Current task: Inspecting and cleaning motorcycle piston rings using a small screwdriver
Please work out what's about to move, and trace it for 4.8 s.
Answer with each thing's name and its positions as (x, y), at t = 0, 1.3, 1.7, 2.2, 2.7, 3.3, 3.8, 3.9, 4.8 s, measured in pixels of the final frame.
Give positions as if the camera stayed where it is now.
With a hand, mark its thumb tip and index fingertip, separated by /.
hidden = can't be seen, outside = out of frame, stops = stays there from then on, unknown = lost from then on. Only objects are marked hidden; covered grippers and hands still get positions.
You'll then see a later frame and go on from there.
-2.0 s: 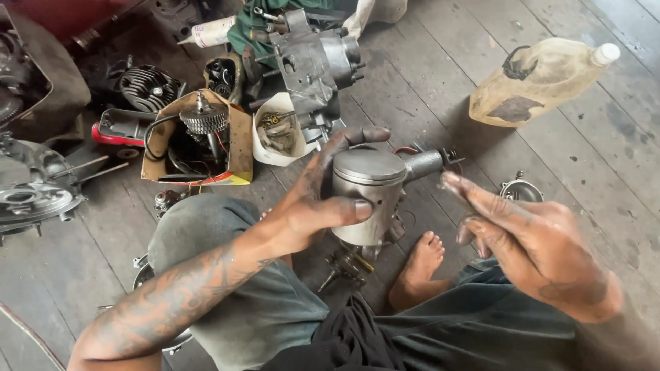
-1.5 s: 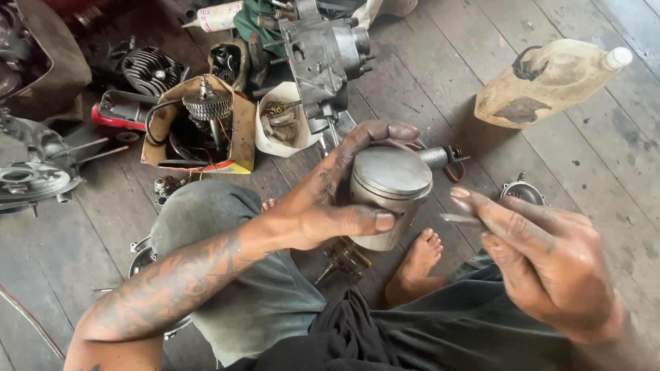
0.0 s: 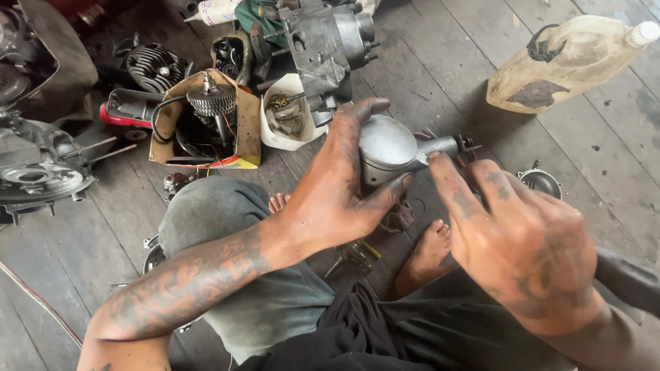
metal piston with connecting rod: (387, 153) (392, 162) (394, 185) (396, 156) (399, 159) (400, 168) (404, 166) (405, 167) (386, 162)
black-handled flat screwdriver: (608, 270) (612, 219) hidden hidden hidden hidden hidden hidden hidden
left hand: (397, 185)/(385, 100) (412, 191)/(383, 105) (404, 207)/(400, 115) (412, 202)/(382, 103) (426, 197)/(380, 133) (417, 205)/(381, 145) (423, 205)/(388, 131) (423, 207)/(390, 131) (393, 200)/(361, 75)
right hand: (465, 191)/(440, 148) (433, 202)/(450, 169) (446, 187)/(458, 173) (424, 199)/(448, 164) (427, 197)/(455, 178) (424, 212)/(460, 194) (406, 215)/(455, 193) (409, 216)/(456, 193) (447, 185)/(499, 143)

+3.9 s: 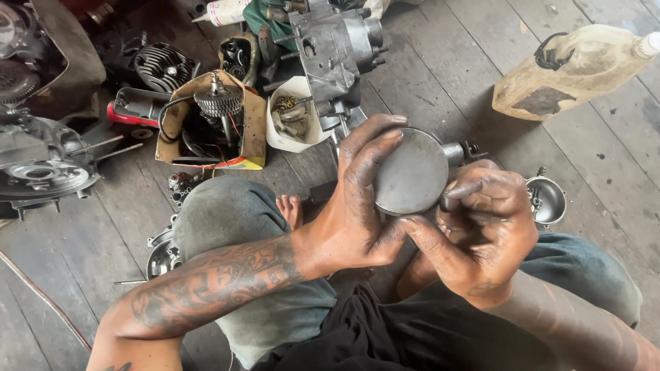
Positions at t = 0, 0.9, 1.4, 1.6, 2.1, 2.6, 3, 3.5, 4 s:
metal piston with connecting rod: (408, 173) (391, 168) (396, 138) (405, 138) (463, 144) (467, 151) (468, 149) (444, 144) (420, 145)
left hand: (426, 212)/(395, 138) (397, 206)/(368, 81) (415, 173)/(358, 65) (426, 172)/(368, 71) (426, 184)/(419, 95) (430, 192)/(408, 128) (429, 193)/(408, 121) (437, 219)/(416, 88) (423, 201)/(407, 84)
right hand: (412, 221)/(459, 199) (450, 191)/(503, 151) (389, 208)/(417, 130) (391, 196)/(418, 128) (474, 202)/(471, 146) (488, 205)/(463, 155) (471, 206)/(455, 150) (408, 204)/(497, 132) (393, 198)/(469, 131)

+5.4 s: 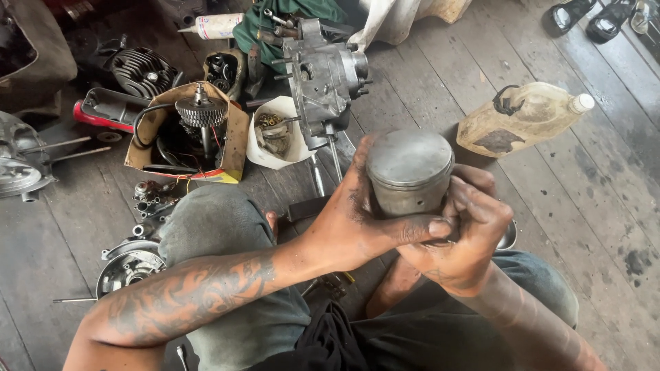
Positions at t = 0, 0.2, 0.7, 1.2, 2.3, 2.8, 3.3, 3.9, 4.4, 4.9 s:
metal piston with connecting rod: (409, 175) (411, 165) (397, 191) (401, 195) (393, 187) (372, 185) (318, 162) (230, 207) (274, 148) (367, 170)
black-handled flat screwdriver: hidden hidden hidden (561, 178) hidden hidden (512, 275) (433, 261) stops
left hand: (433, 237)/(408, 139) (417, 221)/(418, 141) (377, 209)/(422, 165) (385, 205)/(413, 172) (363, 209)/(405, 149) (354, 185)/(408, 163) (295, 152)/(349, 118) (236, 140)/(253, 112) (280, 174)/(283, 128) (371, 203)/(347, 136)
right hand: (402, 212)/(464, 184) (392, 208)/(464, 181) (454, 175)/(462, 161) (452, 179)/(461, 174) (425, 198)/(447, 179) (449, 203)/(446, 159) (494, 227)/(494, 225) (408, 246)/(412, 241) (407, 241)/(413, 238) (401, 235)/(404, 235)

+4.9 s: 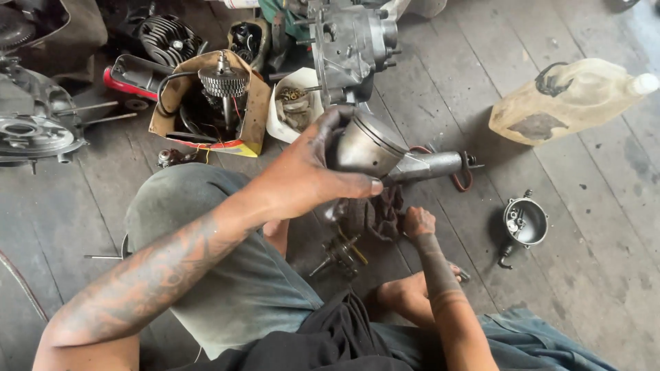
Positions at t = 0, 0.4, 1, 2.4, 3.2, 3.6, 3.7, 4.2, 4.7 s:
metal piston with connecting rod: (368, 150) (360, 158) (379, 163) (450, 213) (451, 213) (449, 200) (447, 198) (437, 186) (442, 184)
thin metal piston ring: (407, 218) hidden hidden hidden hidden (619, 198) (615, 192) hidden (569, 140)
left hand: (369, 187)/(349, 113) (365, 203)/(364, 110) (377, 212)/(376, 96) (443, 252)/(468, 155) (456, 261)/(469, 159) (444, 252)/(460, 148) (441, 250)/(457, 143) (435, 238)/(446, 129) (436, 239)/(447, 117)
right hand: (410, 219)/(413, 220) (425, 220)/(427, 212) (476, 192)/(462, 193) (464, 174)/(489, 150) (472, 176)/(505, 158) (519, 175)/(484, 164) (514, 184)/(481, 167) (483, 203)/(485, 182) (543, 174)/(551, 162)

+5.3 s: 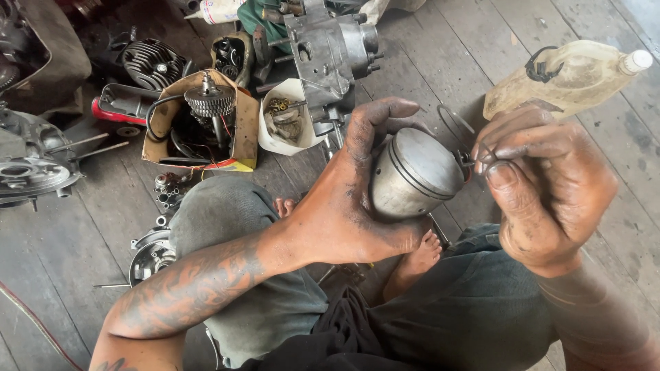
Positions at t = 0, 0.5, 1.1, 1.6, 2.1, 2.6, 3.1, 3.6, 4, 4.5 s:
metal piston with connecting rod: (415, 176) (414, 174) (404, 156) (415, 163) (420, 172) (420, 171) (410, 199) (406, 224) (404, 222) (410, 211)
thin metal piston ring: (464, 132) (475, 156) (455, 171) (467, 178) (475, 179) (478, 175) (511, 214) (490, 226) (478, 232) (480, 223)
left hand: (412, 232)/(409, 108) (413, 227)/(406, 105) (408, 198)/(374, 101) (422, 205)/(389, 115) (425, 224)/(404, 123) (418, 221)/(394, 110) (406, 244)/(382, 106) (391, 271)/(404, 121) (391, 243)/(427, 145) (403, 224)/(432, 145)
right hand: (492, 166)/(501, 153) (498, 172)/(503, 162) (434, 189)/(440, 133) (440, 204)/(438, 145) (446, 215)/(451, 144) (446, 213)/(453, 155) (443, 253)/(440, 139) (426, 274)/(414, 183) (417, 270)/(410, 186) (422, 260)/(415, 166)

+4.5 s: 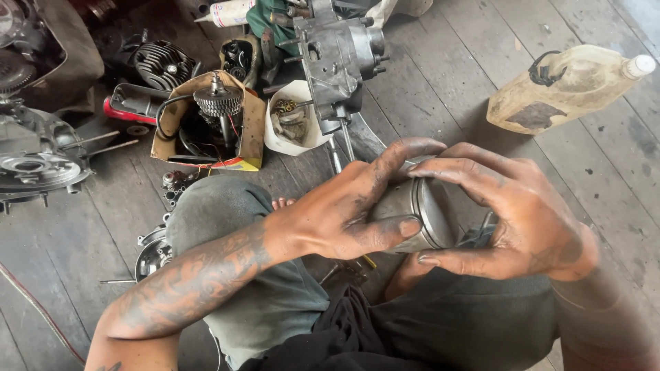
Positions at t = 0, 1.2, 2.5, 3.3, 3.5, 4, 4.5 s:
metal piston with connecting rod: (415, 214) (394, 173) (393, 182) (398, 187) (393, 186) (389, 186) (399, 198)
thin metal piston ring: (485, 227) (459, 236) (466, 237) (466, 239) (462, 234) (464, 237) (468, 241)
left hand: (408, 227)/(437, 149) (395, 198)/(398, 128) (397, 208)/(392, 134) (401, 218)/(405, 148) (398, 209)/(402, 144) (393, 201)/(402, 145) (402, 205)/(414, 160)
right hand: (425, 263)/(420, 170) (435, 203)/(419, 201) (403, 235)/(424, 220) (443, 207)/(422, 227) (421, 214)/(414, 219) (421, 216)/(413, 221) (446, 223)/(427, 228)

